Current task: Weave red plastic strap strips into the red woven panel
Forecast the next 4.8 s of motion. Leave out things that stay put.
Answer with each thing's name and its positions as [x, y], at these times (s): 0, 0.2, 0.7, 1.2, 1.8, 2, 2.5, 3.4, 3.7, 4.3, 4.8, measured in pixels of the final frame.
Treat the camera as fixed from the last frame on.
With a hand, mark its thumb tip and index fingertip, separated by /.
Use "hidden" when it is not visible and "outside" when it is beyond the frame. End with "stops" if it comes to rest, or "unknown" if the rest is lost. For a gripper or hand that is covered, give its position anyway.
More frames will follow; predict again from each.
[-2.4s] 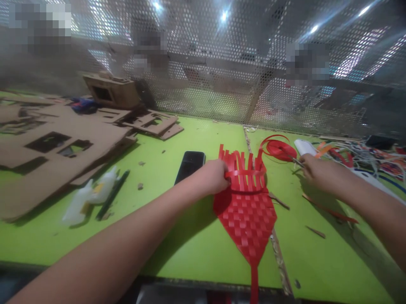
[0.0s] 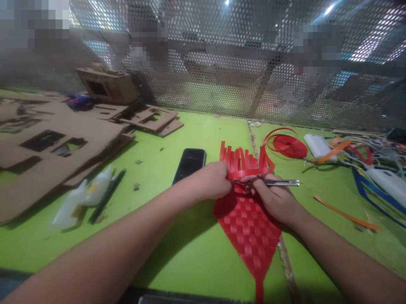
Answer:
right hand: [250, 179]/[242, 181] [250, 180]/[241, 184] [252, 178]/[243, 182] [252, 176]/[243, 181] [252, 176]/[244, 185] [252, 175]/[246, 184] [251, 177]/[249, 191] [252, 181]/[241, 186] [250, 184]/[242, 194] [251, 181]/[242, 187] [252, 183]/[247, 198]

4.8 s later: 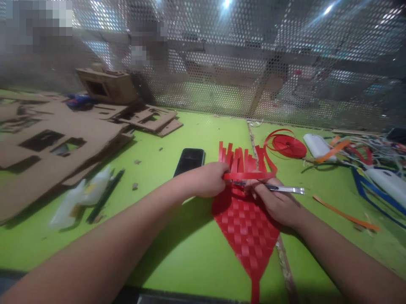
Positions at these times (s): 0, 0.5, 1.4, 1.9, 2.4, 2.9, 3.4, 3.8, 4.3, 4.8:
silver utility knife: [271, 187] [270, 188] [271, 189] [270, 188] [274, 184] [333, 174] [298, 173] stops
left hand: [230, 184]/[229, 183] [230, 184]/[230, 184] [231, 184]/[229, 185] [232, 182]/[229, 184] [237, 172]/[229, 176] [242, 172]/[236, 173] [257, 167]/[247, 167] [256, 170]/[251, 166] [239, 171]/[231, 179] [236, 174]/[234, 183]
right hand: [250, 183]/[245, 198] [250, 184]/[250, 202] [250, 184]/[253, 202] [250, 183]/[253, 201] [256, 177]/[251, 192] [296, 174]/[293, 186] [305, 152]/[302, 143] [277, 187]/[269, 189] [299, 153]/[324, 134] [240, 189]/[239, 186]

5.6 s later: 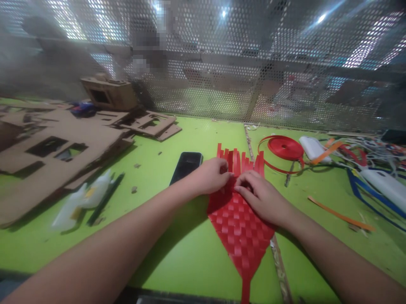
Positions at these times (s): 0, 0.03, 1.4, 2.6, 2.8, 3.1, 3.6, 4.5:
red woven strap panel: [242, 215] [242, 215] [242, 214] [239, 200] [239, 199] [239, 200] [241, 200] [243, 202]
left hand: [234, 175]/[227, 178] [234, 176]/[226, 178] [224, 224]/[225, 189] [218, 214]/[235, 173] [220, 214]/[234, 176] [221, 215]/[234, 177] [222, 213]/[235, 177] [221, 180]/[216, 171]
right hand: [238, 186]/[238, 190] [238, 185]/[239, 190] [249, 216]/[240, 190] [236, 200]/[235, 176] [236, 199]/[235, 179] [240, 201]/[237, 178] [258, 195]/[258, 184] [261, 184]/[263, 180]

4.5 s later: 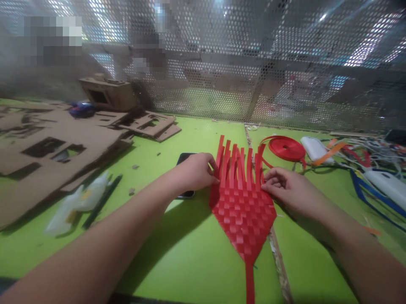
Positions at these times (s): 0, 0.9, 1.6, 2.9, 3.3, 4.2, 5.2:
red woven strap panel: [243, 205] [236, 199] [243, 198] [246, 207] stops
left hand: [221, 182]/[216, 172] [219, 167]/[214, 159] [222, 168]/[221, 160] [220, 180]/[215, 173] [217, 179]/[218, 183] [235, 224]/[233, 199] [241, 215]/[229, 194]
right hand: [262, 186]/[264, 182] [264, 187]/[266, 178] [268, 177]/[269, 162] [261, 181]/[268, 179] [264, 183]/[264, 182] [269, 186]/[263, 182] [267, 188]/[261, 188]

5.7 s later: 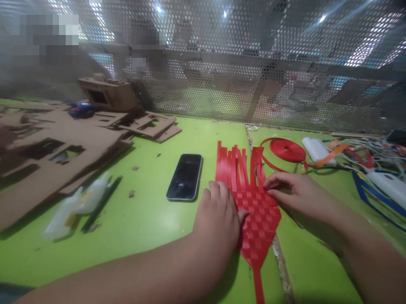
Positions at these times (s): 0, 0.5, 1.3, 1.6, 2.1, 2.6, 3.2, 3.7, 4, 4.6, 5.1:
left hand: [243, 217]/[232, 196] [249, 209]/[234, 186] [248, 202]/[233, 184] [248, 202]/[232, 185] [248, 204]/[230, 187] [247, 204]/[230, 189] [237, 189]/[232, 184] [215, 191]/[220, 191] [217, 186]/[218, 187] [220, 184]/[211, 191] [221, 183]/[218, 185]
right hand: [270, 191]/[264, 190] [265, 192]/[262, 191] [252, 192]/[248, 187] [250, 192]/[247, 190] [267, 198]/[267, 191] [265, 200]/[269, 196] [253, 200]/[246, 187] [251, 199]/[247, 192] [251, 199]/[248, 192] [261, 187]/[261, 187] [269, 187]/[270, 189]

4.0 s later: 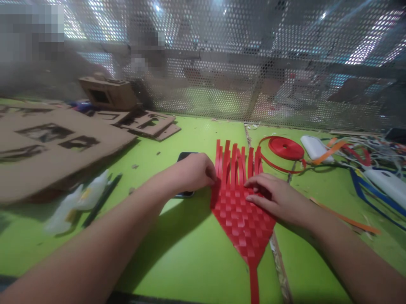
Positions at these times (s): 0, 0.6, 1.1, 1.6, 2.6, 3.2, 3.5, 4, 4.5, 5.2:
red woven strap panel: [243, 207] [244, 206] [245, 205] [251, 205] [256, 204] [256, 206] [256, 206] [253, 205] [244, 202] [245, 207]
left hand: [215, 183]/[217, 184] [218, 181]/[210, 188] [219, 181]/[216, 183] [226, 183]/[222, 185] [228, 183]/[227, 184] [234, 189]/[225, 189] [231, 192]/[222, 191] [225, 187]/[220, 188] [221, 180]/[216, 171] [221, 180]/[219, 177]
right hand: [249, 196]/[245, 189] [258, 184]/[258, 184] [267, 184]/[267, 186] [269, 181]/[270, 180] [269, 183]/[273, 185] [268, 183]/[274, 184] [268, 183]/[274, 185] [266, 183]/[274, 184] [263, 180]/[269, 183] [271, 187]/[265, 185]

